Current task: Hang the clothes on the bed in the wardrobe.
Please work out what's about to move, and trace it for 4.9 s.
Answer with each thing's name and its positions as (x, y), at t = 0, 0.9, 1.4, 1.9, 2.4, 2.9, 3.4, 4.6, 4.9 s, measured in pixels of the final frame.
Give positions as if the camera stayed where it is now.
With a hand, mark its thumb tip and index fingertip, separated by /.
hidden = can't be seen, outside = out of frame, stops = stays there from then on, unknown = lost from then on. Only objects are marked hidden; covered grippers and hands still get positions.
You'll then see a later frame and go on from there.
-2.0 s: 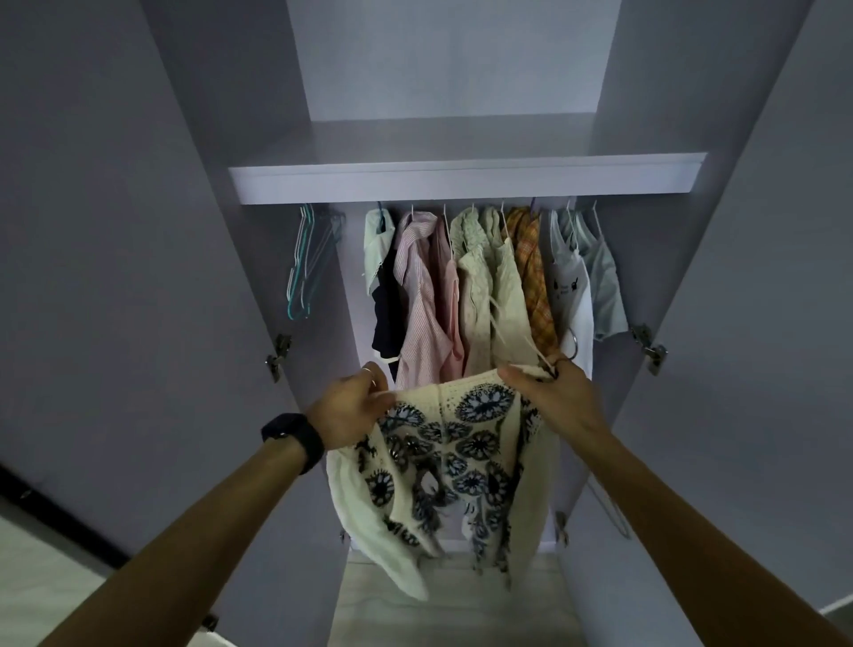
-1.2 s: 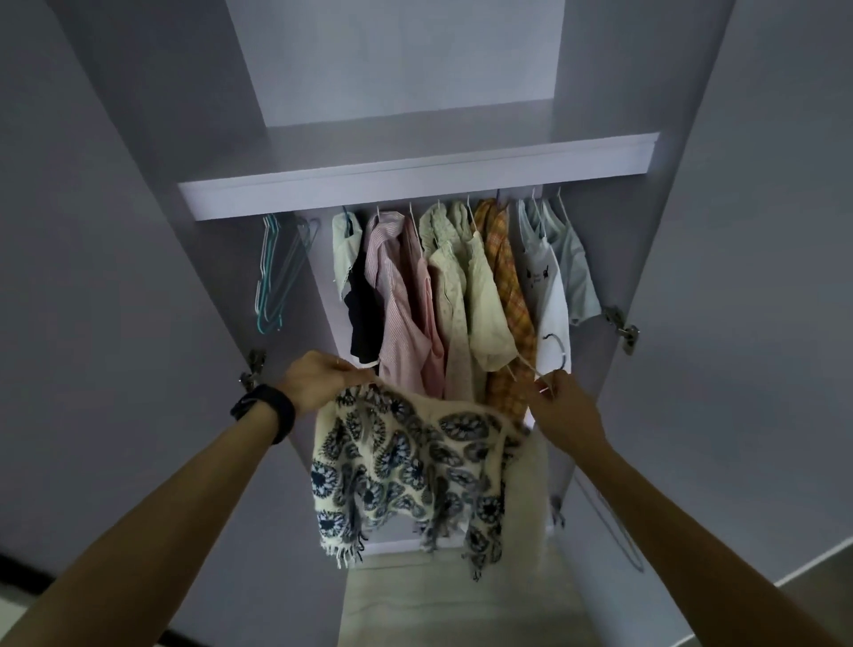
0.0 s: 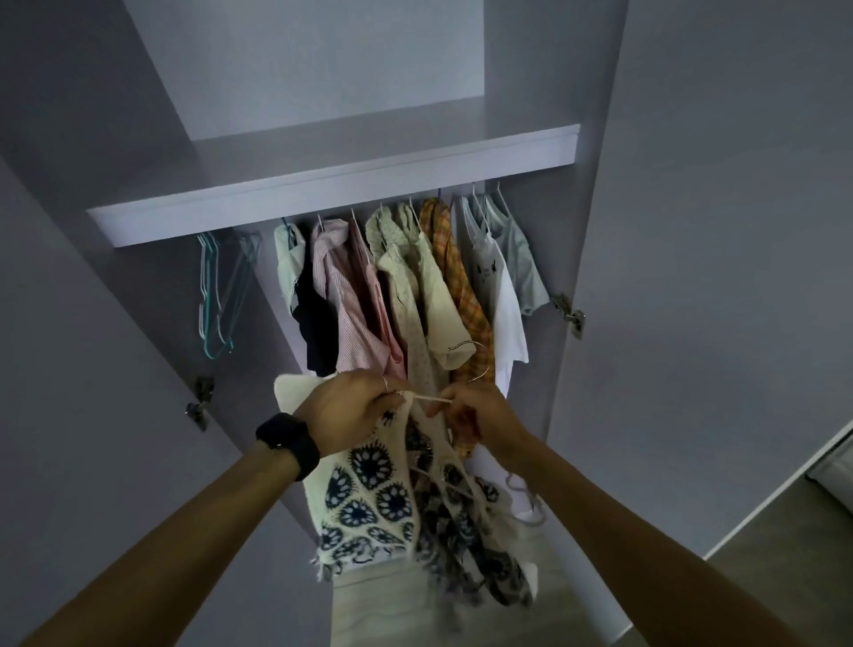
cream cardigan with blue crochet flowers: (400, 494) (269, 458) (214, 459) (261, 464) (325, 427) (352, 435) (342, 413) (333, 420) (350, 460)
white wire hanger: (446, 420) (330, 368) (277, 377) (250, 369) (316, 339) (331, 337) (343, 334) (345, 322) (313, 346)
left hand: (398, 392)/(414, 388) (241, 351)/(278, 316) (191, 339)/(243, 317) (172, 378)/(200, 324) (248, 352)/(256, 306) (274, 340)/(278, 297) (274, 360)/(295, 300) (250, 346)/(252, 325) (312, 300)/(306, 317)
right hand: (450, 411)/(433, 414) (415, 409)/(406, 390) (314, 431)/(315, 403) (375, 374)/(384, 373) (440, 305)/(438, 317) (411, 308)/(421, 320) (437, 279)/(436, 300) (384, 300)/(396, 316) (357, 323)/(374, 348)

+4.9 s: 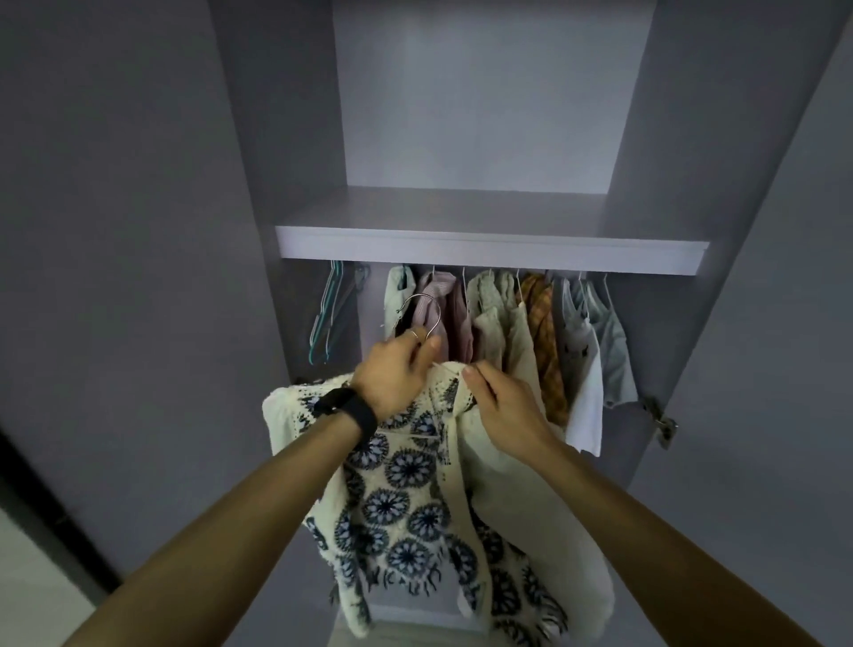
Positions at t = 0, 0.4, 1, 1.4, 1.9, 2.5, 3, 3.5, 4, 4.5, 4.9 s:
cream cardigan with blue crochet flowers: (433, 494) (417, 480) (423, 467) (417, 473) (430, 493) (432, 498) (429, 489) (434, 481) (431, 474) (347, 445) (350, 394)
white wire hanger: (426, 380) (420, 367) (409, 377) (422, 377) (448, 397) (443, 397) (452, 394) (442, 385) (422, 387) (366, 335) (366, 302)
left hand: (438, 341)/(429, 354) (431, 329)/(423, 341) (417, 334)/(406, 351) (432, 335)/(424, 345) (400, 390)/(373, 367) (424, 394)/(416, 369) (407, 394)/(397, 377) (442, 371)/(440, 373) (398, 376)/(399, 359) (307, 336)/(314, 305) (307, 325)/(304, 293)
right hand: (469, 371)/(477, 397) (502, 415)/(514, 407) (530, 402)/(523, 396) (480, 385)/(477, 377) (489, 393)/(481, 391) (480, 396)/(474, 388) (488, 391)/(483, 384) (471, 388)/(468, 385) (443, 403)/(451, 413) (366, 354)/(366, 360) (369, 316)/(373, 318)

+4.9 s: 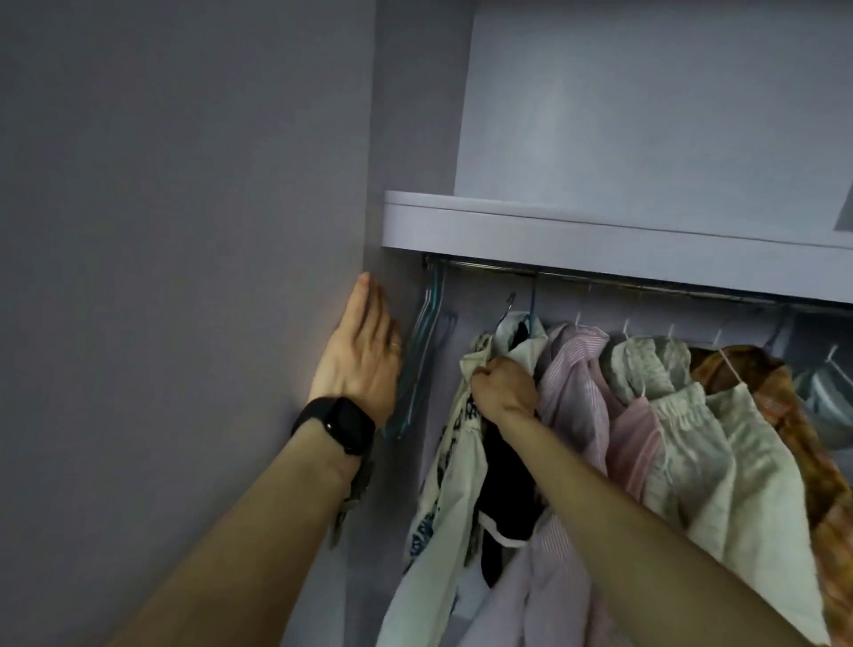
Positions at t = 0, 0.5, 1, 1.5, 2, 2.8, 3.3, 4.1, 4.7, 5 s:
cream cardigan with blue crochet flowers: (446, 500) (470, 447) (515, 466) (524, 432) stops
white wire hanger: (496, 340) (492, 313) (553, 324) (548, 308) (548, 308) hidden hidden hidden hidden hidden
left hand: (400, 362)/(403, 309) (390, 360)/(393, 314) (389, 364)/(392, 316) (393, 368)/(400, 314) (386, 379)/(387, 324) unknown
right hand: (484, 368)/(486, 373) (486, 327)/(501, 326) (546, 344)/(564, 337) (416, 368)/(422, 376) (415, 397)/(410, 408) unknown

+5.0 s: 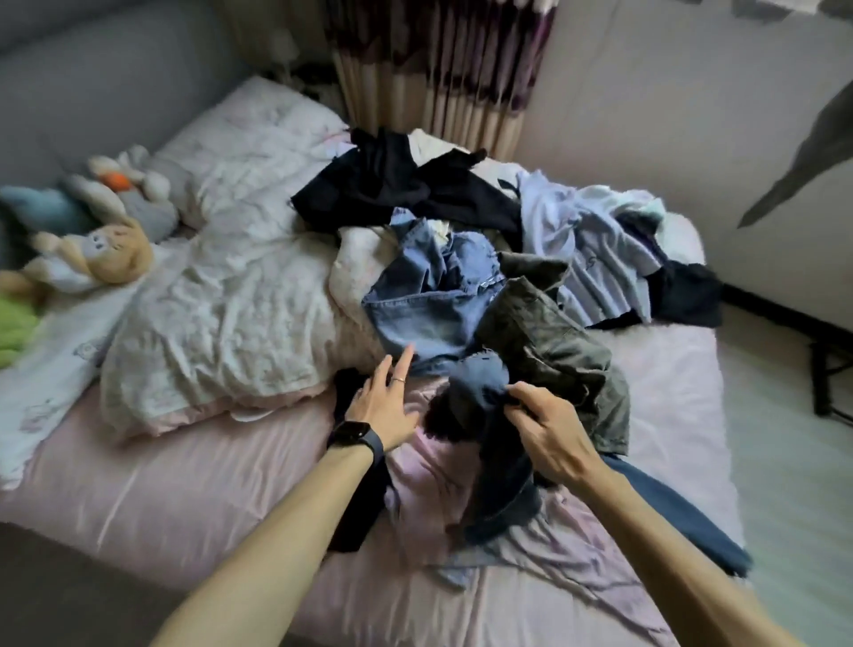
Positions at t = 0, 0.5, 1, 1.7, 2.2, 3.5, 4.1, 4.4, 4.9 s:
frayed blue denim jacket: (513, 447) (649, 478) (584, 608) hidden hidden hidden hidden hidden hidden
left hand: (423, 410)/(420, 344) (553, 401)/(527, 384) (564, 335)/(459, 339) unknown
right hand: (514, 409)/(511, 410) (788, 382)/(806, 412) (491, 575)/(439, 365) unknown

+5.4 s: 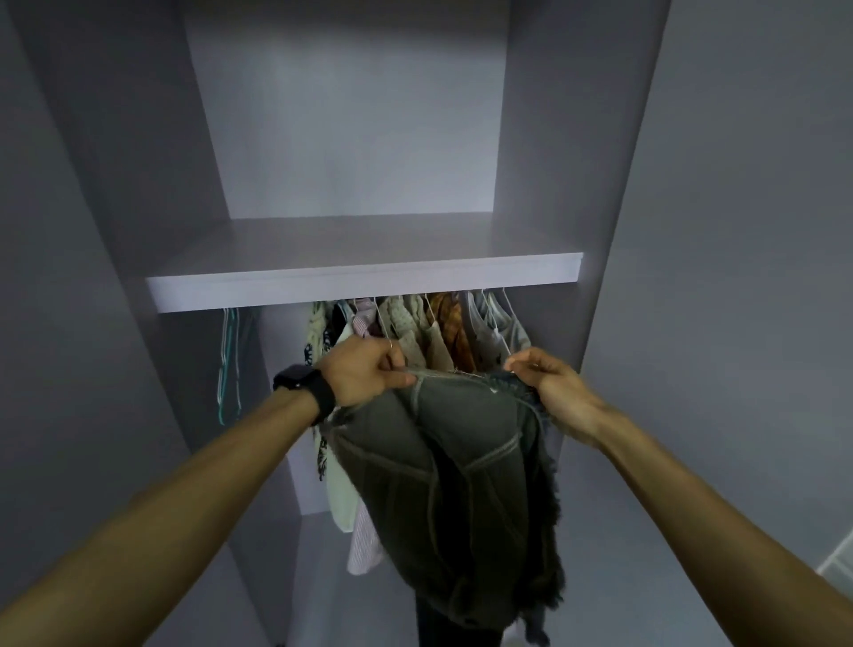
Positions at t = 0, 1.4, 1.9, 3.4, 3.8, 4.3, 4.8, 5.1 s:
frayed blue denim jacket: (453, 494) (323, 547) (303, 558) (176, 549) (175, 547) (181, 563) (273, 590) (355, 580)
light blue wire hanger: (237, 363) (237, 363) (237, 363) (236, 368) (239, 360) (297, 403) (318, 407) (399, 425)
left hand: (413, 373)/(400, 373) (246, 443)/(231, 450) (226, 523)/(221, 496) (136, 441)/(135, 390) (143, 444)/(150, 400) (142, 444)/(150, 414) (260, 446)/(286, 422) (288, 485)/(332, 449)
right hand: (504, 367)/(494, 375) (439, 461)/(424, 450) (395, 415)/(400, 420) (236, 381)/(242, 389) (245, 366)/(251, 373) (321, 430)/(322, 449) (407, 447)/(421, 481) (426, 410)/(422, 419)

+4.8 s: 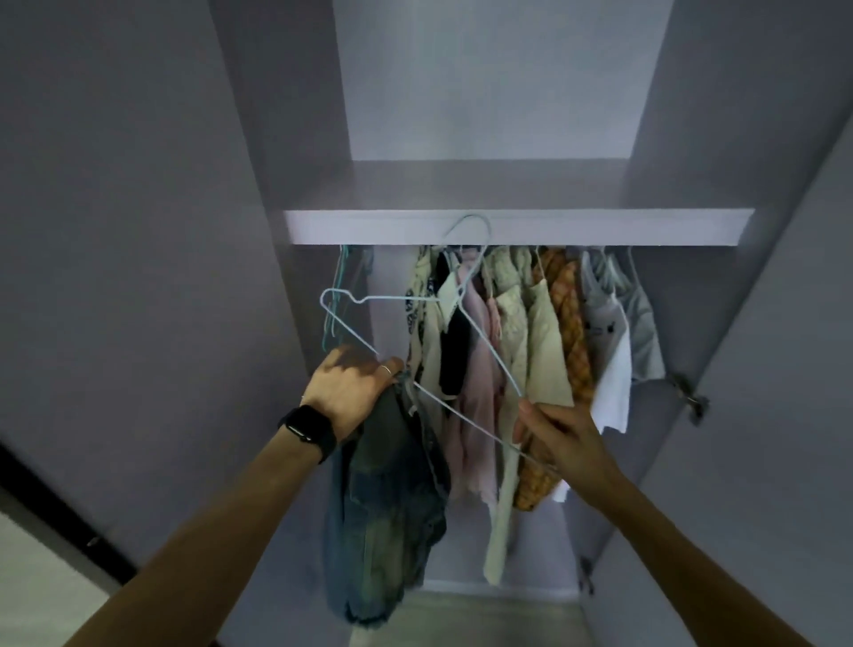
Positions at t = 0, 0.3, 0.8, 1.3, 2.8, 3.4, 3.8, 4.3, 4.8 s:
frayed blue denim jacket: (380, 500) (450, 512) (513, 505) (515, 494) (563, 451) (558, 438) (537, 410) (510, 421) (535, 421)
light blue wire hanger: (440, 347) (527, 380) (608, 406) (613, 413) (668, 389) (698, 323) (610, 246) (560, 240) (578, 252)
left hand: (379, 375)/(401, 358) (398, 415)/(440, 390) (520, 379)/(513, 388) (483, 383)/(471, 367) (582, 357)/(559, 360) (597, 301)/(596, 286) (540, 245)/(538, 241) (497, 252)/(493, 253) (511, 253)/(512, 258)
right hand: (519, 402)/(527, 438) (544, 369)/(537, 377) (555, 421)/(560, 409) (553, 385)/(570, 404) (587, 347)/(583, 362) (607, 353)/(600, 348) (575, 350)/(569, 378) (531, 341)/(517, 337) (587, 316)/(578, 319)

